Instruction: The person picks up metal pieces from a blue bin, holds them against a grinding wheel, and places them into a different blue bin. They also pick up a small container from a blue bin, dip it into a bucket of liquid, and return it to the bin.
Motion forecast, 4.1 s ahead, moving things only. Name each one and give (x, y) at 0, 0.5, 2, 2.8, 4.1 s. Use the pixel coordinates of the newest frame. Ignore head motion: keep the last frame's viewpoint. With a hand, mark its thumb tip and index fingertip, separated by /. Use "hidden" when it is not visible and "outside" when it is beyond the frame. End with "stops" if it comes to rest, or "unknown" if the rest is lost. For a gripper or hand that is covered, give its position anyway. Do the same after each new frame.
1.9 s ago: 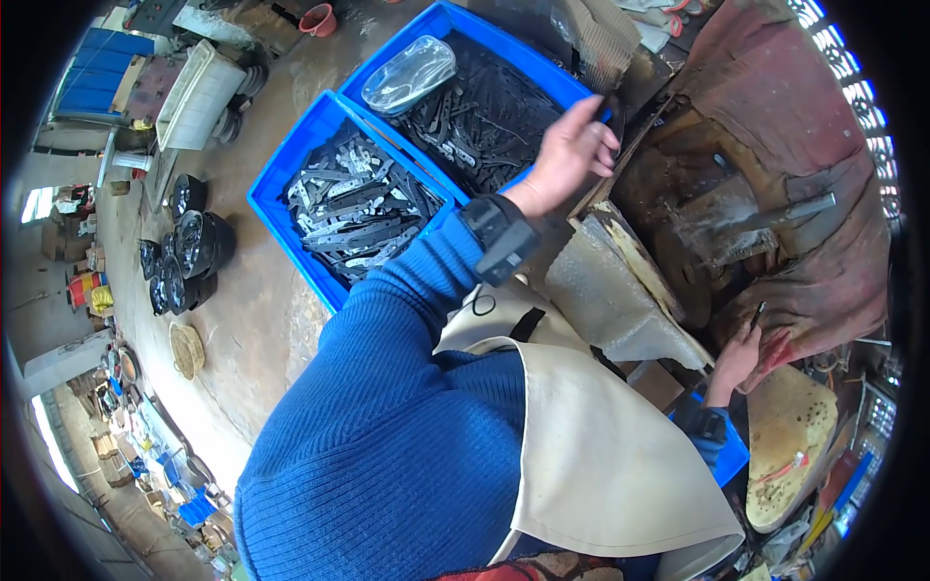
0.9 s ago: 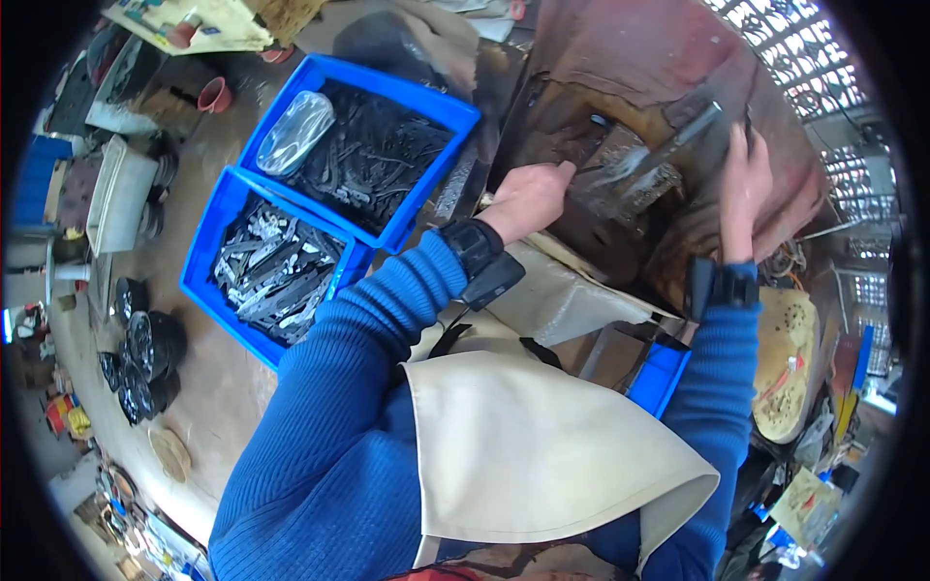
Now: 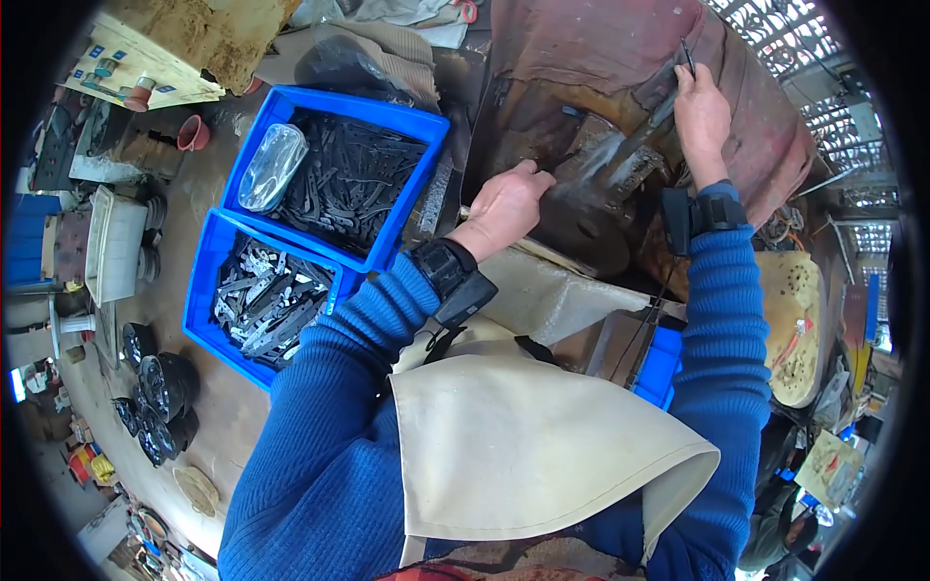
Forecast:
metal clamp plate with lever handle: (618, 157) (616, 159) (622, 240) (620, 263) (620, 263)
bunch of flat metal blades: (687, 61) (686, 62) (599, 328) (643, 233) (667, 230)
flat dark metal blade: hidden hidden hidden (621, 198) (598, 202)
left hand: (528, 201)/(552, 185) (529, 202)/(548, 190) (550, 178)/(556, 177) (602, 208)/(588, 207) (562, 191)/(583, 193)
right hand: (679, 67)/(687, 74) (680, 71)/(687, 73) (607, 338)/(611, 321) (648, 219)/(641, 209) (662, 247)/(665, 244)

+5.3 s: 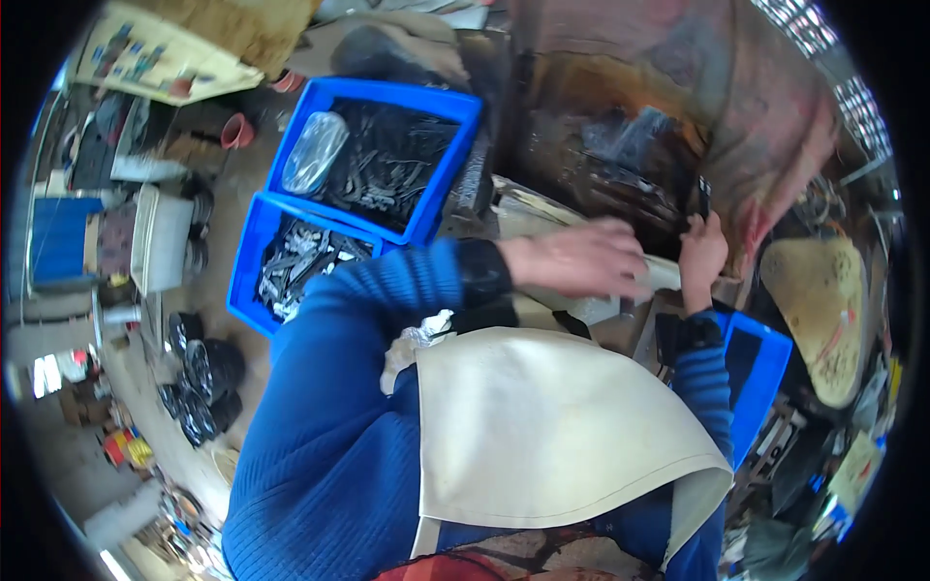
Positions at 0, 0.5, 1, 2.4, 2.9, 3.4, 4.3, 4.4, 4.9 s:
metal clamp plate with lever handle: (628, 189) (659, 173) (686, 160) (653, 146) stops
bunch of flat metal blades: (703, 199) (705, 203) (709, 221) (714, 217) (714, 216) (713, 217) (714, 220) (717, 227) (708, 203)
left hand: (614, 284)/(642, 284) (679, 213)/(691, 204) (714, 89)/(719, 74) (320, 307)/(321, 300) (306, 297)/(306, 290) (311, 276)/(307, 270) (301, 279)/(298, 272) (305, 281)/(300, 274) (295, 278)/(294, 281)
right hand: (696, 221)/(697, 220) (697, 210)/(700, 215) (703, 238)/(703, 244) (707, 237)/(708, 235) (705, 232)/(706, 233) (707, 234)/(707, 233) (708, 239)/(708, 236) (709, 244)/(710, 240) (700, 223)/(703, 227)

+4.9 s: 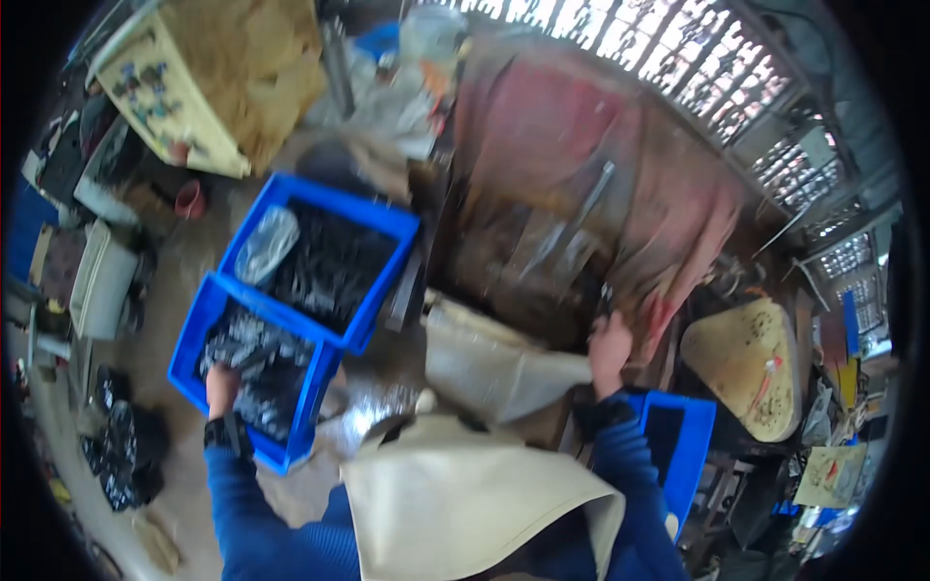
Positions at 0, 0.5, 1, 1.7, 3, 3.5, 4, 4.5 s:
bunch of flat metal blades: (606, 302) (589, 310) (599, 315) (610, 157) (589, 157) stops
flat dark metal blade: (243, 376) (245, 383) (413, 263) (491, 254) (492, 269) stops
left hand: (232, 378)/(231, 381) (237, 402)/(237, 401) (416, 285)/(413, 296) (470, 276)/(485, 250) (469, 289)/(489, 278) stops
right hand: (600, 321)/(603, 324) (590, 330)/(593, 335) (594, 331)/(597, 336) (606, 162)/(621, 157) (585, 162)/(595, 171) stops

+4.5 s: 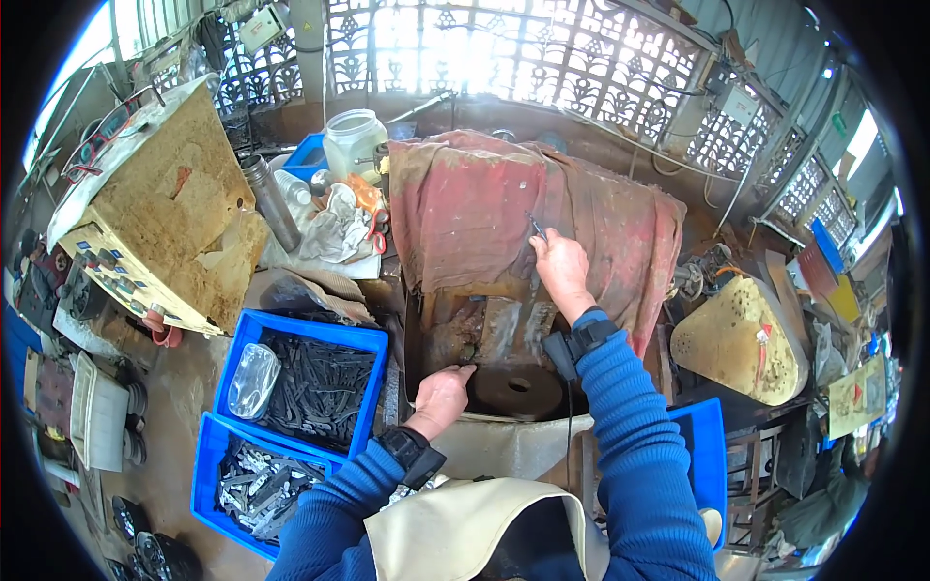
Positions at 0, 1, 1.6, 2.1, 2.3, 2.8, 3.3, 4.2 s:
metal clamp plate with lever handle: (519, 322) (537, 341) (571, 378) (587, 410) (586, 416) (569, 422) stops
bunch of flat metal blades: (539, 231) (545, 230) (566, 319) (540, 468) (536, 481) (585, 393) (554, 367) (549, 387)
flat dark metal blade: (475, 359) (476, 353) (470, 342) (484, 342) (483, 353) (496, 338) (527, 378) hidden
left hand: (459, 383)/(474, 368) (466, 377)/(473, 368) (464, 376)/(471, 356) (475, 367)/(485, 355) (474, 373)/(475, 373) (481, 361)/(471, 365) (532, 395)/(522, 392) (538, 385)/(544, 378)
right hand: (536, 240)/(547, 245) (543, 242)/(552, 245) (561, 333)/(566, 325) (547, 475)/(549, 463) (542, 487)/(545, 478) (576, 406)/(567, 398) (551, 369)/(546, 363) (549, 394)/(540, 389)

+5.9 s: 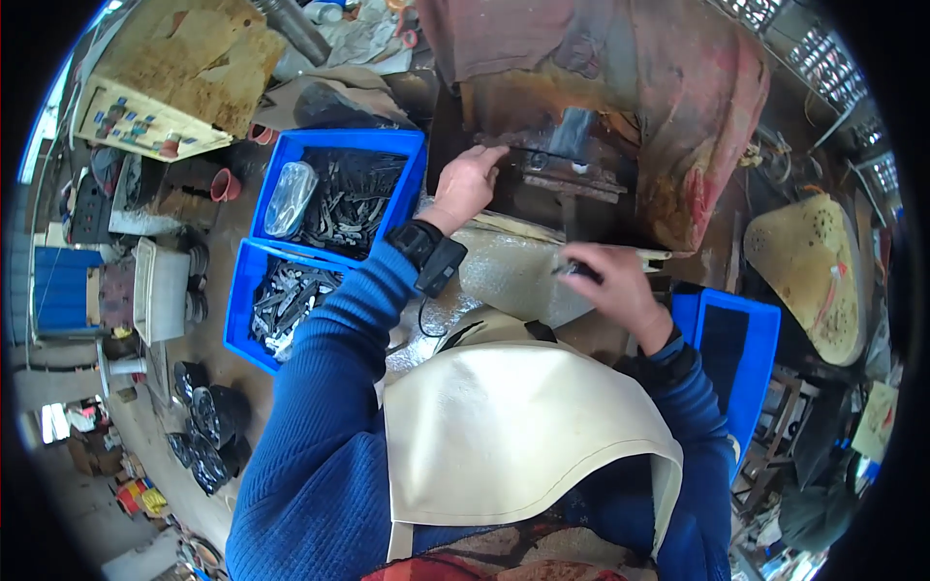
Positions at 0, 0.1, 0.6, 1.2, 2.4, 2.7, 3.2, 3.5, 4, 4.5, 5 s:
clear plastic container: (289, 199) (289, 199) (289, 199) (289, 199) (322, 182) (334, 179) (327, 190) (329, 181) (245, 277) (252, 284) (247, 275)
metal clamp plate with lever handle: (570, 189) (556, 180) (568, 145) (533, 97) (557, 136) stops
bunch of flat metal blades: (577, 270) (598, 201) (606, 27) outside (581, 207) (580, 202) (572, 199) (576, 204) (583, 205) (581, 206) (597, 206)
left hand: (493, 169)/(507, 152) (491, 172)/(497, 159) (495, 185)/(493, 181) (480, 199)/(477, 196) (273, 208)/(271, 216) (282, 210)/(278, 214) (296, 217)/(296, 218) (295, 207)/(293, 210) (217, 295)/(214, 290) (224, 309)/(211, 305) (268, 293)/(267, 289)
right hand: (565, 281)/(565, 258) (576, 214)/(580, 190) (586, 41)/(586, 39) (572, 12)/(571, 2) (572, 213)/(585, 209) (571, 211)/(580, 207) (565, 204)/(573, 202) (563, 208)/(576, 206) (570, 207)/(585, 202) (570, 210)/(583, 206) (584, 214)/(599, 207)

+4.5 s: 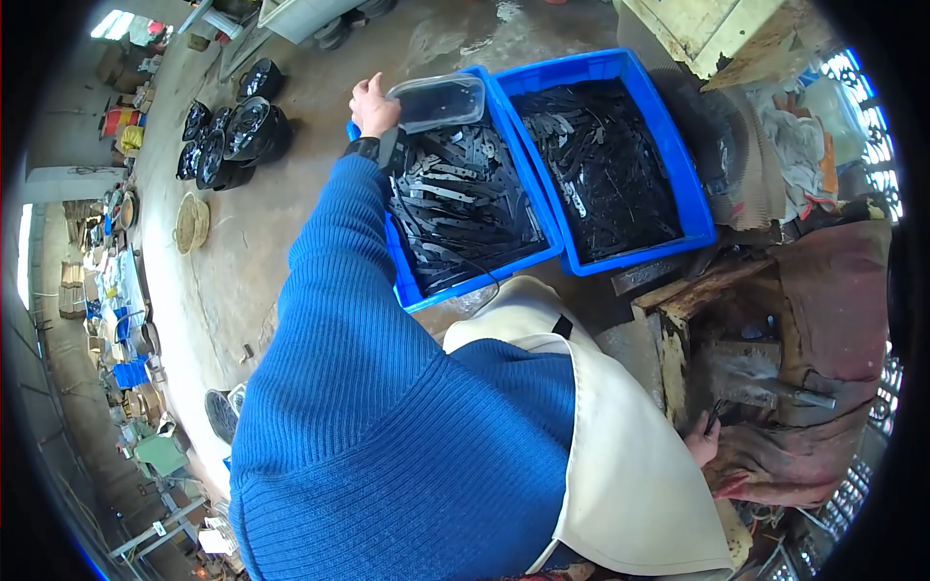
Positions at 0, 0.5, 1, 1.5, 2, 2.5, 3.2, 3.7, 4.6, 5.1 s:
metal clamp plate with lever handle: (754, 381) (754, 381) (754, 381) (754, 381) (752, 381) (754, 376) (758, 386) (789, 381) (771, 385) (767, 381)
bunch of flat metal blades: (712, 418) (716, 429) (738, 416) (738, 419) (843, 421) (845, 390) (839, 391) (859, 375) (842, 378) (842, 376)
flat dark metal blade: hidden hidden (472, 112) (762, 289) (754, 354) (743, 343) (739, 342) (760, 331) (734, 340) (733, 339)
left hand: (394, 99)/(384, 79) (455, 139)/(457, 134) (477, 129)/(477, 122) (720, 284)/(742, 279) (714, 355)/(738, 358) (711, 352)/(716, 351) (708, 344)/(717, 345) (733, 327)/(748, 333) (710, 337)/(722, 341) (707, 336)/(715, 341)
right hand: (707, 414)/(711, 417) (708, 425)/(714, 427) (725, 419)/(726, 406) (729, 418)/(733, 407) (833, 412)/(838, 410) (836, 387)/(839, 388) (834, 386)/(833, 388) (851, 375)/(849, 380) (835, 382)/(832, 389) (835, 378)/(833, 385)

